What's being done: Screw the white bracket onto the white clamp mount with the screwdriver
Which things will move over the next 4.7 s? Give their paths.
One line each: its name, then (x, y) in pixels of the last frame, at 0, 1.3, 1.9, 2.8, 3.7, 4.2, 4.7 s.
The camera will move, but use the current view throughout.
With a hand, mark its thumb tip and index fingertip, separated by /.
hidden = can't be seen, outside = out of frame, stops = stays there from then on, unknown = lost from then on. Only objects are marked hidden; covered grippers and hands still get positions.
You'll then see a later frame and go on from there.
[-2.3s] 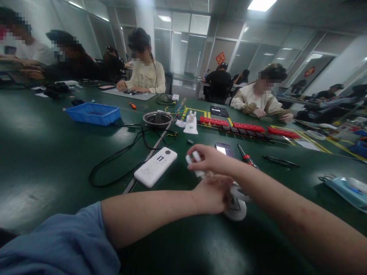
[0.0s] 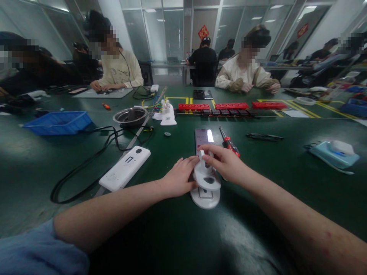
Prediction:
white clamp mount: (206, 186) (206, 187) (206, 188) (206, 188) (206, 175) (206, 187) (207, 188)
white forked bracket: (205, 160) (204, 160) (205, 161) (206, 161) (196, 153) (197, 155) (199, 155)
small round washer: (227, 178) (227, 178) (227, 177) (227, 175) (202, 160) (201, 164) (202, 169)
left hand: (200, 183)/(204, 161) (200, 184)/(204, 162) (199, 184)/(204, 163) (200, 182)/(203, 160) (202, 170)/(201, 171) (197, 175)/(194, 181) (198, 174)/(194, 181)
right hand: (203, 157)/(197, 151) (198, 146)/(197, 154) (197, 152)/(202, 161) (228, 178)/(224, 174) (210, 162)/(208, 164) (211, 167)/(200, 161) (227, 157)/(231, 159)

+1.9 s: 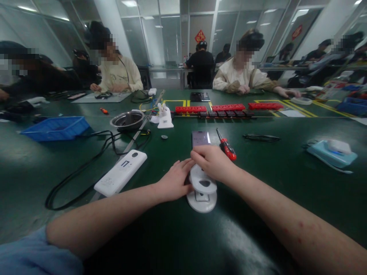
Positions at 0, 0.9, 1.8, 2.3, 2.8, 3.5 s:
white clamp mount: (202, 190) (202, 190) (201, 177) (201, 189) (202, 190) (202, 185)
white forked bracket: (200, 162) (202, 163) (191, 155) stops
small round washer: (223, 178) (222, 176) (195, 162) (193, 166) (197, 171) (196, 169)
left hand: (195, 186)/(200, 164) (196, 184)/(198, 161) (197, 172)/(196, 173) (192, 177)/(189, 183) stops
right hand: (191, 154)/(197, 163) (224, 179)/(221, 176) (204, 163)/(201, 166) (204, 169)/(194, 163) (222, 158)/(226, 160) (213, 163)/(215, 168)

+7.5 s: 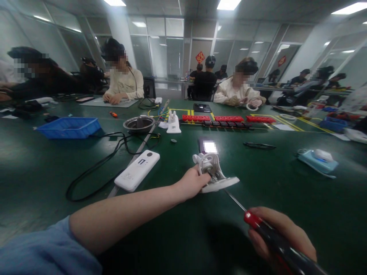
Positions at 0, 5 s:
white clamp mount: (216, 176) (220, 185)
white forked bracket: (198, 159) (207, 158)
red and black screwdriver: (261, 226) (259, 153)
right hand: (252, 225)/(249, 211) (264, 155)/(260, 152)

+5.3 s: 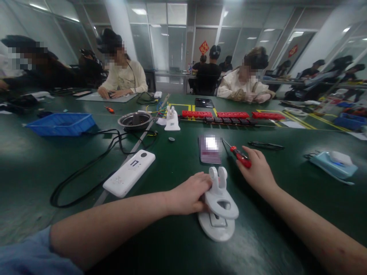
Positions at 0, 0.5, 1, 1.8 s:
white clamp mount: (218, 212) (218, 213) (239, 214) (309, 195)
white forked bracket: (218, 179) (218, 181) (243, 181) (328, 168)
left hand: (214, 210)/(224, 184) (209, 216)/(212, 161) (208, 188)/(207, 162) (213, 194)/(212, 171)
right hand: (239, 160)/(241, 148) (229, 167)/(225, 154) (235, 187)/(238, 175) (310, 169)/(314, 160)

